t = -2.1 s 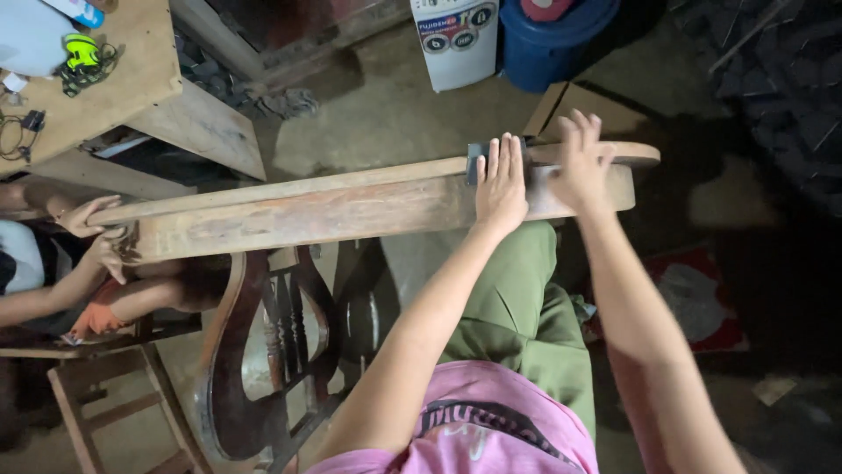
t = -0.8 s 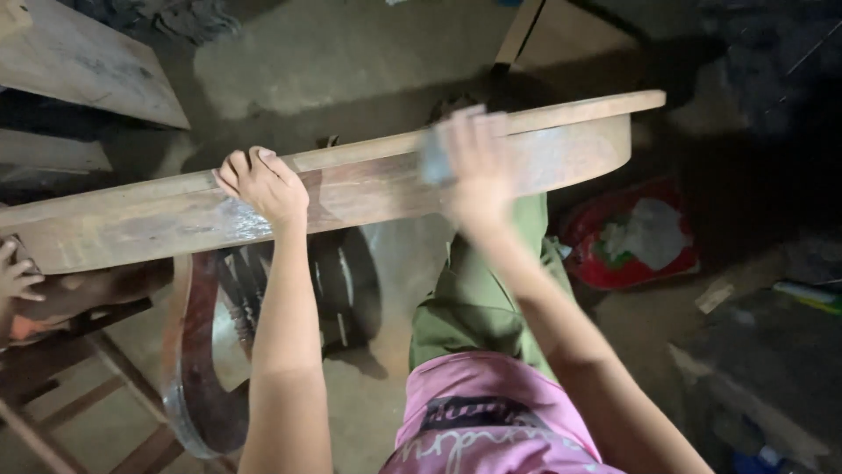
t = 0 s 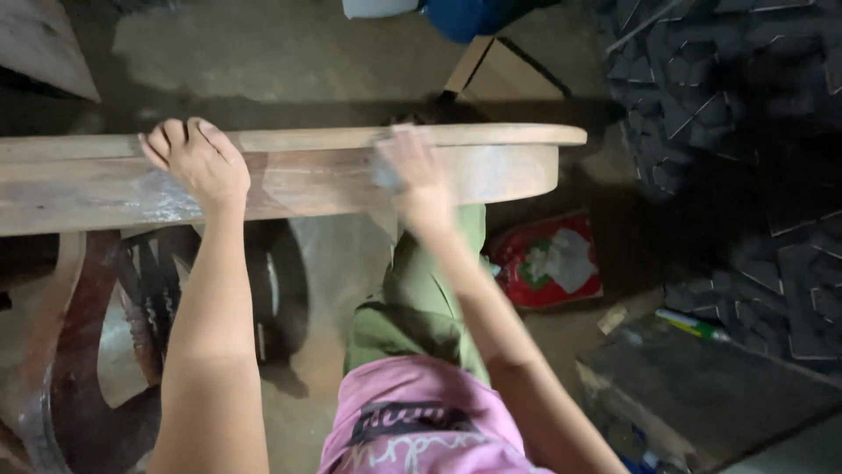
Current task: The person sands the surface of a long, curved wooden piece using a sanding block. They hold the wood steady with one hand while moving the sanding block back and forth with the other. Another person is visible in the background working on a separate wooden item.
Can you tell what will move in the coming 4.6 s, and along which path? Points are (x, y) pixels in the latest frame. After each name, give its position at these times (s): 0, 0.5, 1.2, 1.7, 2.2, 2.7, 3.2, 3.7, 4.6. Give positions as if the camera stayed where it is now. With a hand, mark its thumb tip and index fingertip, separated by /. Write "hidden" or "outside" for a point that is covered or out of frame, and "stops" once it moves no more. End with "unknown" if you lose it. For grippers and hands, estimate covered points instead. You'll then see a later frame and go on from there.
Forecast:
gray folded sandpaper: (399, 161) (371, 156) (508, 142) (407, 141) (328, 146) (376, 146) (430, 150) (493, 134) (474, 139)
right hand: (408, 184)/(389, 138) (387, 180)/(358, 142) (513, 149)/(513, 119) (408, 158)/(389, 127) (342, 165)/(324, 131) (397, 157)/(371, 135) (441, 157)/(439, 130) (485, 153)/(483, 123) (477, 159)/(475, 135)

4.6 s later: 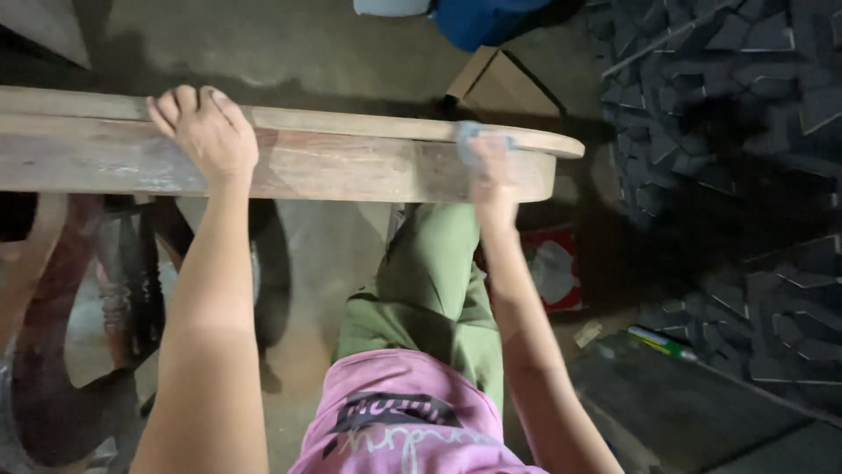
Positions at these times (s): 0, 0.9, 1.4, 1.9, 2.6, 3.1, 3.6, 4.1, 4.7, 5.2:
gray folded sandpaper: (482, 145) (578, 138) (551, 144) (474, 145) (520, 141) (505, 139) (515, 139) (484, 143) (493, 148) (379, 141)
right hand: (483, 164)/(483, 141) (573, 143)/(570, 142) (542, 162)/(542, 143) (470, 162)/(467, 140) (535, 129)/(555, 114) (510, 166)/(499, 127) (510, 158)/(508, 130) (484, 173)/(477, 135) (481, 177)/(476, 134) (386, 163)/(354, 133)

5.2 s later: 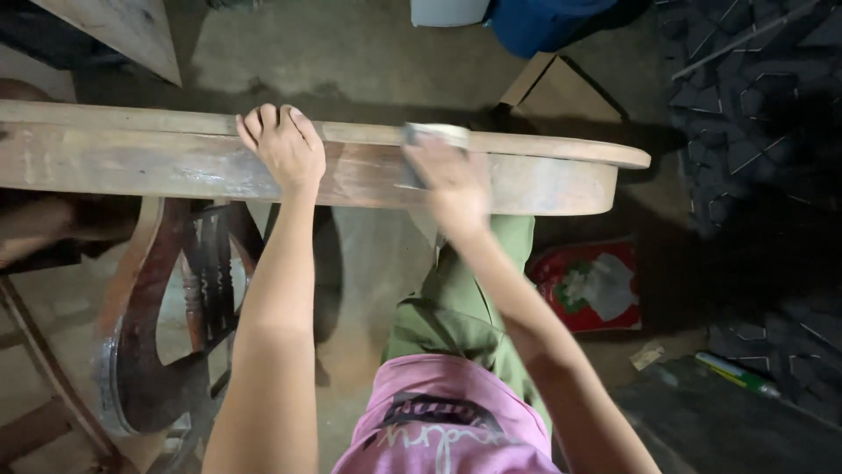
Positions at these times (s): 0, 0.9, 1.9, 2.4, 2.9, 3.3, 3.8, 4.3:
gray folded sandpaper: (433, 151) (503, 166) (529, 155) (533, 158) (540, 154) (512, 158) (476, 156) (455, 154)
left hand: (292, 110)/(294, 120) (507, 161)/(487, 173) (529, 139)/(516, 153) (535, 142)/(522, 155) (540, 139)/(527, 152) (519, 143)/(506, 160) (479, 142)/(469, 157) (457, 146)/(450, 161)
right hand: (438, 173)/(410, 144) (513, 159)/(517, 159) (538, 139)/(532, 160) (543, 142)/(539, 161) (550, 140)/(545, 158) (521, 141)/(521, 158) (491, 144)/(491, 162) (474, 149)/(476, 163)

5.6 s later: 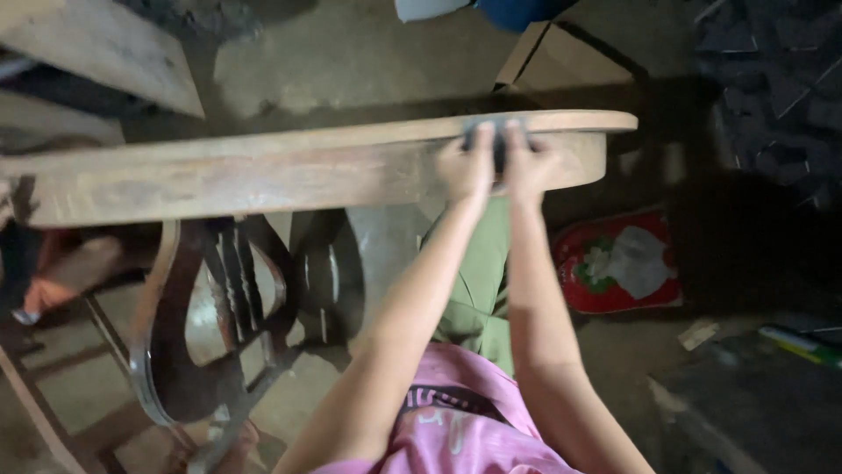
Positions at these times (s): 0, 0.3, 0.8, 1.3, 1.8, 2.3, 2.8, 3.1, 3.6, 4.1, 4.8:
gray folded sandpaper: (496, 142) (475, 152) (495, 150) (513, 142) (466, 182) (541, 134) (502, 146) (506, 140) (518, 135) (506, 143) (476, 152)
left hand: (486, 125)/(482, 141) (471, 138)/(468, 154) (485, 136)/(483, 157) (507, 124)/(500, 146) (462, 195)/(474, 162) (562, 159)/(566, 121) (529, 173)/(540, 127) (530, 167)/(535, 126) (545, 145)/(551, 110) (532, 170)/(530, 128) (503, 165)/(494, 125)
right hand: (505, 124)/(508, 141) (488, 136)/(490, 153) (505, 133)/(505, 153) (525, 128)/(526, 152) (495, 159)/(497, 173) (583, 157)/(596, 114) (589, 144)/(600, 116) (588, 138)/(602, 110) (588, 120)/(605, 95) (576, 123)/(584, 104) (581, 138)/(599, 104)

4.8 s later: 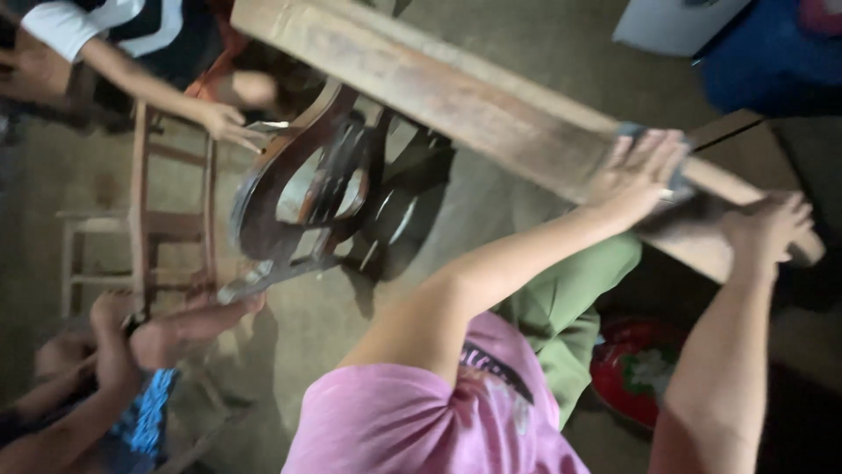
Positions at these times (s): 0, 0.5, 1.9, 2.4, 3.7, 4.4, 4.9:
gray folded sandpaper: (650, 161) (566, 136) (538, 105) (547, 115) (629, 153) (664, 157) (668, 154)
left hand: (667, 186)/(686, 147) (591, 163)/(595, 119) (558, 138)/(561, 93) (563, 146)/(580, 102) (629, 188)/(668, 144) (684, 178)/(712, 157) (679, 181)/(713, 146)
right hand: (738, 215)/(777, 196) (704, 211)/(722, 185) (705, 210)/(733, 183) (698, 209)/(726, 186) (700, 186)/(729, 182) (708, 189)/(723, 180) (715, 198)/(747, 169)

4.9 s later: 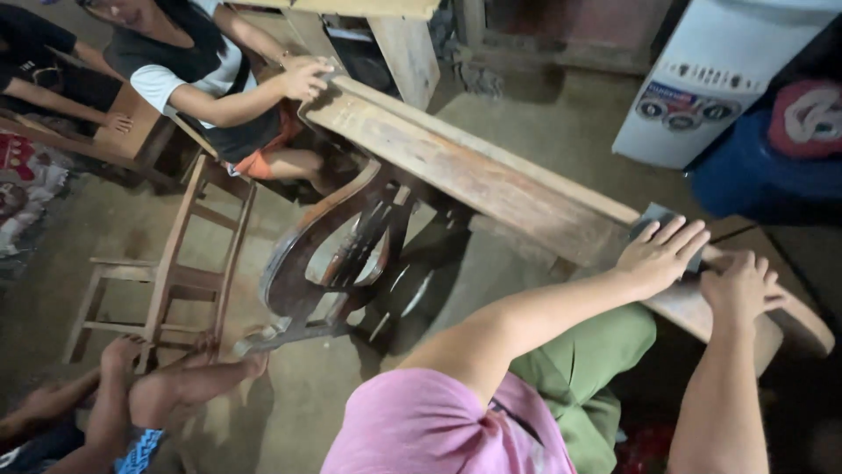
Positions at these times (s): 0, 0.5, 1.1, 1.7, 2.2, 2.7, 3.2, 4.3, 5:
gray folded sandpaper: (667, 240) (597, 219) (543, 192) (533, 181) (542, 198) (556, 207) (575, 214) (687, 342) (604, 223)
left hand: (679, 264)/(704, 234) (617, 244)/(632, 214) (563, 211)/(563, 176) (548, 205)/(553, 170) (558, 212)/(565, 182) (571, 231)/(584, 194) (590, 234)/(607, 197) (667, 355)/(732, 355) (623, 253)/(641, 220)
right hand: (713, 281)/(739, 258) (710, 288)/(724, 265) (681, 281)/(724, 271) (687, 248)/(729, 258) (680, 252)/(717, 270) (680, 246)/(722, 259) (674, 247)/(708, 263) (688, 245)/(719, 267) (693, 246)/(723, 268)

